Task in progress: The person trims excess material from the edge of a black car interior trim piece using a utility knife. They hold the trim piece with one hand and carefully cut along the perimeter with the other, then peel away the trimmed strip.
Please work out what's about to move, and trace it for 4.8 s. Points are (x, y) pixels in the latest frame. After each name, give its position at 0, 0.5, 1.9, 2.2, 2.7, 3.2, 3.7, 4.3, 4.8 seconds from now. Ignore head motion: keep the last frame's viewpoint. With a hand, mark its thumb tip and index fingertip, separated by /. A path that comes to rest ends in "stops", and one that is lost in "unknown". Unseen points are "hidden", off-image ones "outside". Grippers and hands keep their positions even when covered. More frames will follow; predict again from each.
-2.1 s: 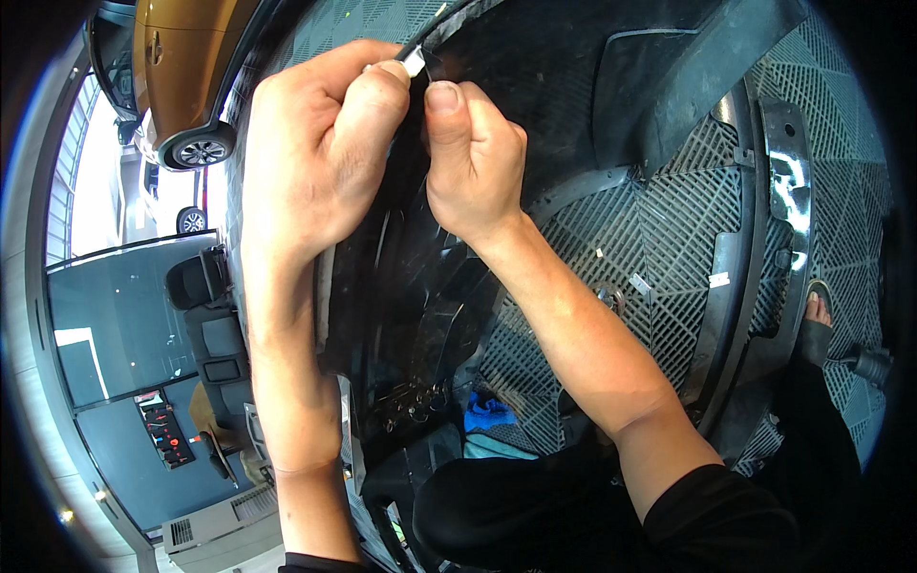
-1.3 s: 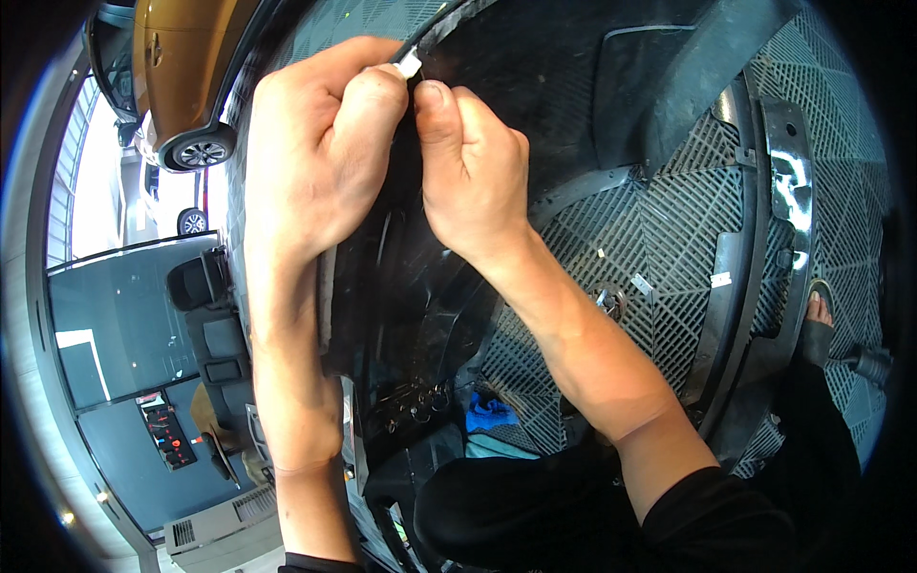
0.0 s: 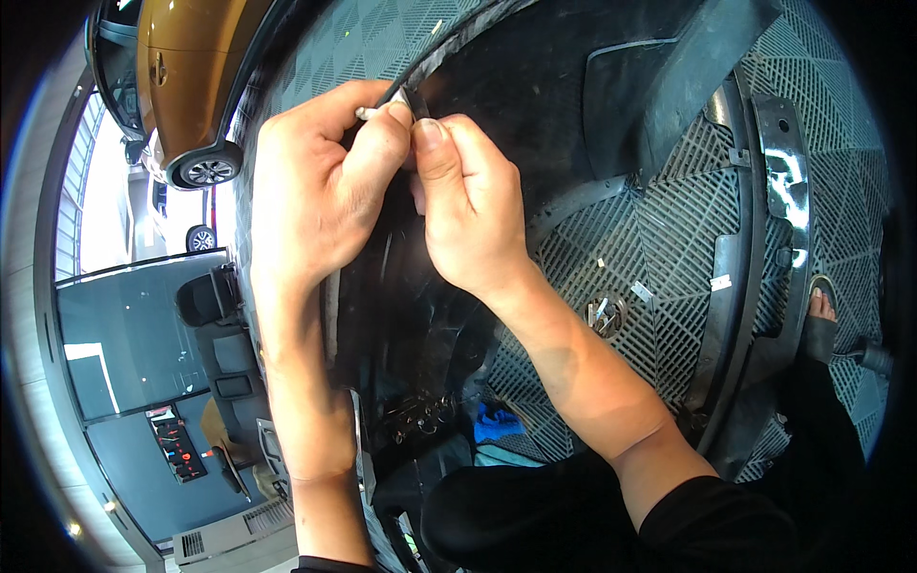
small dark utility blade: (418, 106) (416, 102) (418, 102) (413, 104) (409, 109) (406, 115) stops
white adhesive strip: (396, 99) (397, 98) (396, 102) (394, 100) (389, 108) (384, 117) (369, 119) (365, 144) (361, 151)
large black car trim panel: (423, 272) (405, 266) (410, 264) (403, 262) (400, 263) (398, 264) (393, 264) (401, 262) (401, 258)
left hand: (402, 104)/(405, 104) (393, 107)/(403, 99) (386, 112)/(401, 102) (383, 110)/(401, 98) (378, 118)/(403, 97) (366, 130)/(399, 99) (403, 117)/(376, 109) (375, 156)/(341, 176) (357, 165)/(330, 183)
right hand: (415, 129)/(413, 161) (413, 123)/(422, 156) (415, 123)/(426, 162) (407, 125)/(418, 165) (404, 132)/(418, 165) (400, 140)/(416, 170) stops

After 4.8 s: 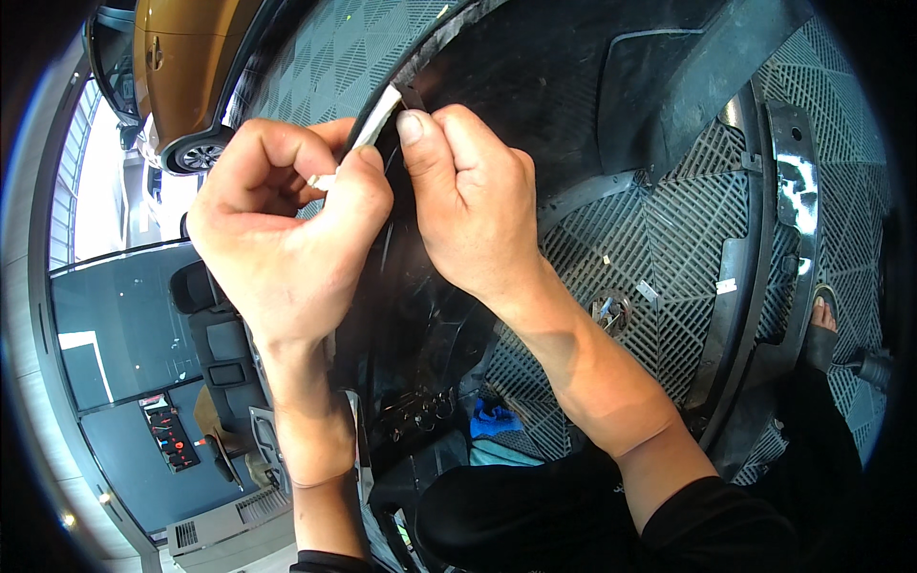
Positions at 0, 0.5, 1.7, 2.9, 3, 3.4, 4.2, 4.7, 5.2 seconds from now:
small dark utility blade: (410, 97) (407, 108) (399, 131) (400, 134) (402, 133) (399, 132) (404, 129) (407, 123) (399, 121)
white adhesive strip: (367, 135) (360, 153) (342, 212) (350, 170) (359, 161) (368, 183) (364, 192) (364, 192) (360, 198)
large black car trim panel: (410, 258) (408, 266) (401, 280) (419, 310) (419, 310) (428, 315) (418, 304) stops
left hand: (362, 150)/(331, 171) (339, 186)/(315, 210) (322, 282)/(309, 278) (343, 176)/(332, 175) (348, 186)/(333, 164) (376, 217)/(355, 234) (373, 231)/(352, 245) (372, 230)/(353, 242) (365, 243)/(343, 260)
right hand: (406, 124)/(425, 160) (400, 136)/(420, 166) (394, 162)/(411, 187) (399, 163)/(410, 184) (400, 163)/(410, 182) (402, 157)/(410, 181) (404, 159)/(410, 179) (401, 153)/(409, 177) (395, 147)/(413, 171)

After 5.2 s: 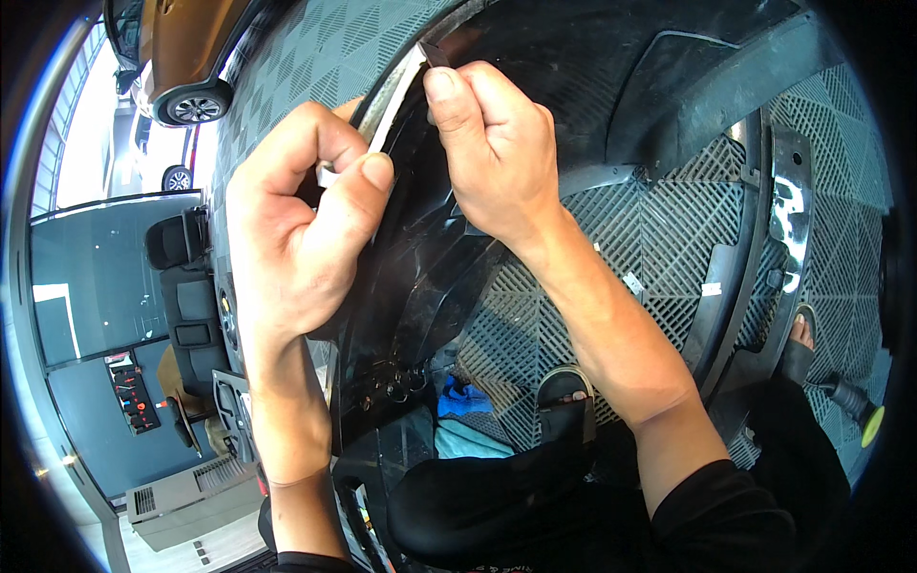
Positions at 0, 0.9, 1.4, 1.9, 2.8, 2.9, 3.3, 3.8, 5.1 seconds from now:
white adhesive strip: (390, 115) (384, 131) (384, 128) (381, 131) (377, 134) (379, 135) (345, 128) (372, 109) (392, 117)
left hand: (388, 162)/(357, 180) (371, 193)/(343, 205) (372, 190)/(332, 214) (369, 209)/(312, 231) (375, 221)/(313, 237) (366, 207)/(313, 230) (326, 153)/(287, 234) (413, 104)/(355, 104) (412, 155)/(367, 171)
right hand: (429, 79)/(438, 112) (430, 85)/(443, 120) (429, 89)/(442, 123) (434, 87)/(446, 122) (435, 88)/(456, 127) (431, 95)/(448, 137) (436, 97)/(443, 126) (443, 87)/(438, 118) (432, 97)/(435, 117)

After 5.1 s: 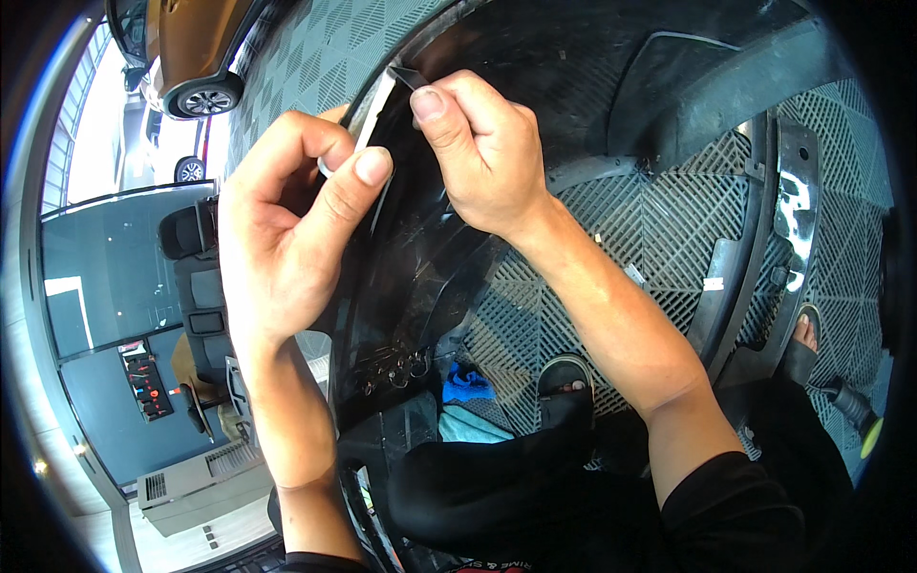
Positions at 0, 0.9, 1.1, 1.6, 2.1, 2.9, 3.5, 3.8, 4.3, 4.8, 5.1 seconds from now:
white adhesive strip: (368, 126) (369, 120) (368, 122) (364, 130) (360, 126) (354, 143) (357, 134) (352, 133) (364, 118) stops
large black car trim panel: (426, 229) (417, 231) (417, 230) (417, 235) (420, 233) (413, 244) stops
left hand: (387, 160)/(349, 176) (381, 157)/(348, 174) (383, 159)/(349, 176) (376, 166)/(344, 184) (350, 166)/(321, 200) (352, 179)/(319, 215) (349, 172)/(316, 207) (369, 155)/(316, 210) (351, 145)/(305, 207) stops
right hand: (411, 102)/(419, 118) (410, 94)/(429, 116) (414, 94)/(438, 118) (408, 103)/(432, 129) (415, 106)/(428, 125) (414, 96)/(430, 125) (406, 104)/(430, 130) (402, 111)/(423, 133) (410, 107)/(415, 125) (408, 104)/(418, 121) (406, 103)/(419, 118)

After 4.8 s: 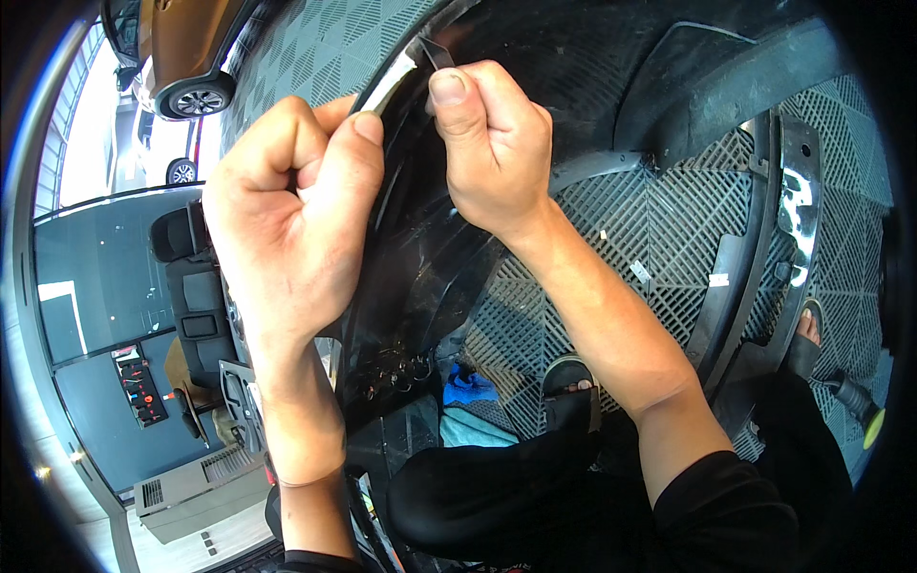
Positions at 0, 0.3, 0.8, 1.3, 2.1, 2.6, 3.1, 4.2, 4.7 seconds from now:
left hand: (368, 125)/(308, 196) (367, 125)/(305, 199) (367, 123)/(309, 197) (363, 129)/(307, 197) (363, 132)/(308, 198) (366, 133)/(309, 202) (370, 131)/(310, 198) (355, 139)/(303, 199) (348, 148)/(300, 200)
right hand: (425, 83)/(432, 104) (423, 82)/(433, 101) (417, 79)/(435, 102) (426, 85)/(433, 110) (426, 84)/(436, 103) (430, 85)/(443, 98) (432, 85)/(442, 97) (428, 83)/(458, 107) (424, 83)/(460, 96)

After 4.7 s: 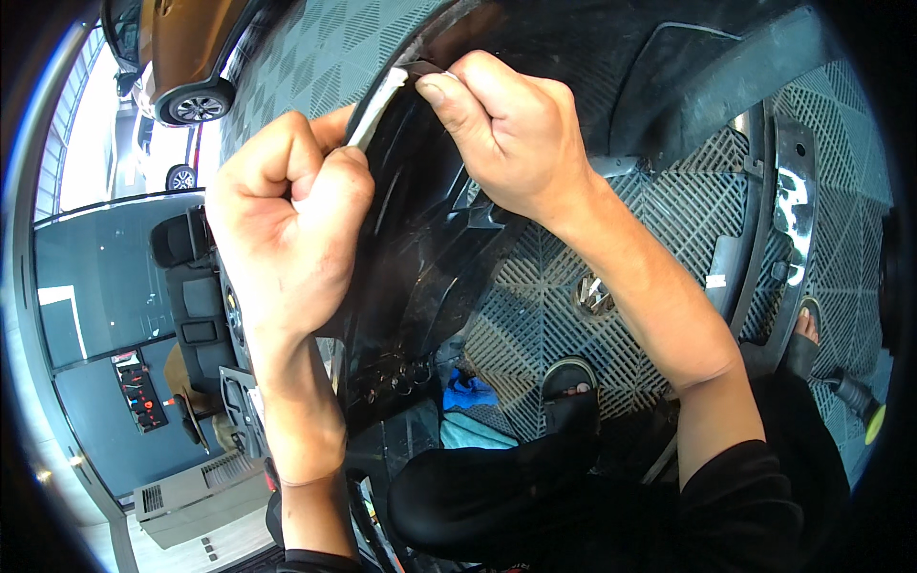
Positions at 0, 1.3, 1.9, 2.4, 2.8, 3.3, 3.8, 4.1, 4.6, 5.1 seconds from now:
small dark utility blade: (421, 69) (422, 75) (413, 78) (409, 73) (404, 79) (409, 79) (407, 82) (410, 88) stops
white adhesive strip: (374, 112) (364, 126) (364, 125) (365, 123) (363, 130) (364, 134) (364, 136) (381, 101) (257, 171) (364, 125)
large black car trim panel: (430, 236) (428, 237) (426, 239) (427, 239) (427, 238) (424, 243) (422, 246) (421, 246) (426, 255) (426, 255)
left hand: (350, 156)/(304, 206) (342, 176)/(301, 214) (342, 175)/(299, 210) (342, 175)/(299, 210) (342, 181)/(299, 216) (342, 185)/(295, 217) (340, 189)/(293, 221) (393, 131)/(310, 215) (335, 113)/(271, 170) (377, 153)/(339, 156)
right hand: (422, 92)/(457, 104) (422, 101)/(439, 119) (408, 101)/(439, 114) (413, 89)/(452, 118) (412, 92)/(458, 127) (411, 103)/(442, 127) (409, 105)/(441, 131) (404, 107)/(436, 133) (420, 110)/(426, 144) (422, 113)/(424, 140)

